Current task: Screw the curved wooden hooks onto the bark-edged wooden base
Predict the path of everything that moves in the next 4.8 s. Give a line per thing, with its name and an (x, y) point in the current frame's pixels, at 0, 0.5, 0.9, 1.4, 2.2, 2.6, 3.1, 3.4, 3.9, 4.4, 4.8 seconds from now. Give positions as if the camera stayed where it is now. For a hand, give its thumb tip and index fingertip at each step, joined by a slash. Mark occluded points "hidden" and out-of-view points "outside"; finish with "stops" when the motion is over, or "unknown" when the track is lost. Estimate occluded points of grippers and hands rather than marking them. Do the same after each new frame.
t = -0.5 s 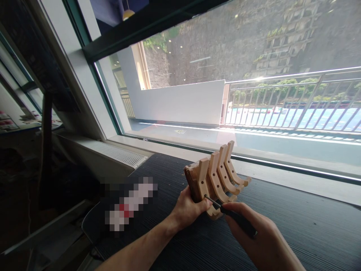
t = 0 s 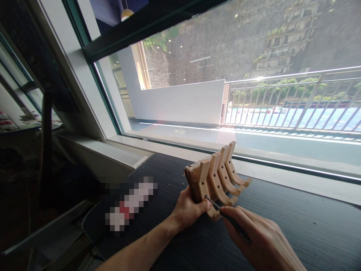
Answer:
black-handled screwdriver: (230, 218) (229, 220) (236, 214) (231, 213) (233, 215) (231, 219) (231, 216) (224, 213) (233, 215) (223, 212) (234, 213)
right hand: (228, 222)/(220, 215) (229, 222)/(219, 215) (230, 210)/(225, 209) (238, 219)/(228, 210) (238, 217)/(229, 209) (235, 219)/(225, 214) (236, 220)/(225, 207) (234, 222)/(222, 214) (232, 214)/(228, 208) (235, 222)/(222, 211) (235, 216)/(228, 206)

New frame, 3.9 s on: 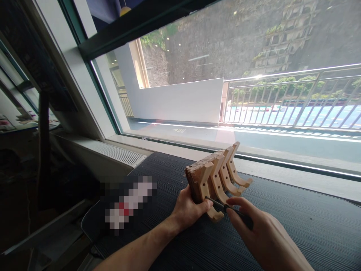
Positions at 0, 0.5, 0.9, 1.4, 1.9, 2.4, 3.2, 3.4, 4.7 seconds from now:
bark-edged wooden rack with curved hooks: (214, 180) (213, 179) (213, 179) (213, 178) (214, 180) (217, 182) (217, 182) (218, 183) (216, 193)
black-handled screwdriver: (231, 212) (221, 209) (231, 210) (229, 212) (232, 211) (237, 207) (234, 207) (231, 201) (211, 178)
left hand: (211, 202)/(206, 191) (210, 201)/(207, 191) (210, 201)/(205, 190) (210, 200)/(206, 190) (211, 203)/(207, 192) (213, 201)/(211, 191) (212, 201)/(210, 192) (214, 204)/(209, 188) (207, 188)/(210, 194)
right hand: (230, 211)/(226, 205) (233, 219)/(220, 209) (233, 213)/(226, 203) (233, 216)/(223, 208) (235, 216)/(229, 203) (232, 208)/(231, 202) (232, 212)/(229, 202) (226, 206)/(226, 198) (207, 178)/(209, 182)

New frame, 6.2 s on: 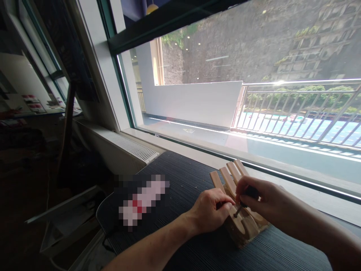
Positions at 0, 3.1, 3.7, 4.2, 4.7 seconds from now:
left hand: (231, 204)/(237, 205) (238, 214)/(242, 210) (234, 210)/(240, 213) (235, 210)/(236, 218) (239, 213)/(238, 218)
right hand: (240, 196)/(239, 200) (235, 187)/(232, 179) (241, 201)/(233, 197) (238, 197)/(236, 197) unknown

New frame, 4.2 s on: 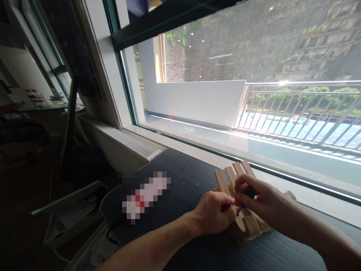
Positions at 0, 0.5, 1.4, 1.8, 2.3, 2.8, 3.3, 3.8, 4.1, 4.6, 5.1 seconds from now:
left hand: (236, 207)/(237, 214) (240, 210)/(238, 214) (243, 210)/(244, 213) (243, 209)/(245, 210) (243, 210)/(245, 210) (243, 209)/(245, 213) (241, 209)/(243, 216) (242, 210)/(240, 219) (242, 209)/(241, 219) (242, 208)/(238, 219) (245, 209)/(241, 222)

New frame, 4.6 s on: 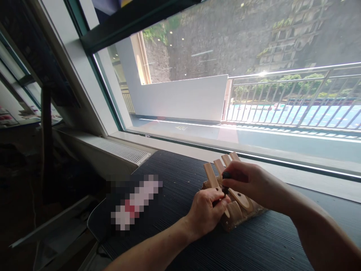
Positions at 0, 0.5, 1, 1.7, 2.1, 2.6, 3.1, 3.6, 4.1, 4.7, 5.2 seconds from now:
right hand: (223, 181)/(224, 181) (228, 178)/(219, 177) (226, 178)/(221, 175) (225, 180)/(224, 179) (228, 178)/(218, 176) (222, 177)/(219, 176) (222, 179)/(218, 176) (224, 180)/(214, 176) (224, 185)/(215, 184) stops

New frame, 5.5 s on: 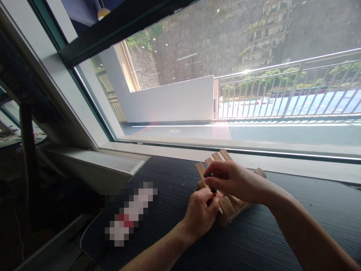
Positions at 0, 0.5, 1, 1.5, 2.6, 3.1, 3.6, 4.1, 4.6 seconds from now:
black-handled screwdriver: (212, 185) (212, 187) (211, 184) (213, 185) (212, 177) (220, 179) (217, 178) hidden hidden
left hand: (219, 194)/(218, 207) (219, 196)/(220, 204) (219, 195)/(220, 205) (218, 198)/(215, 203) (218, 182)/(214, 164) (227, 177)/(230, 170) (226, 176)/(232, 168) (235, 170)/(233, 192) (235, 165)/(231, 172)
right hand: (207, 180)/(206, 180) (210, 181)/(202, 182) (205, 176)/(206, 176) (207, 179)/(204, 182) (222, 168)/(223, 172) (225, 169)/(223, 172) (224, 169)/(224, 172) (226, 173)/(222, 173) (228, 173)/(228, 177)

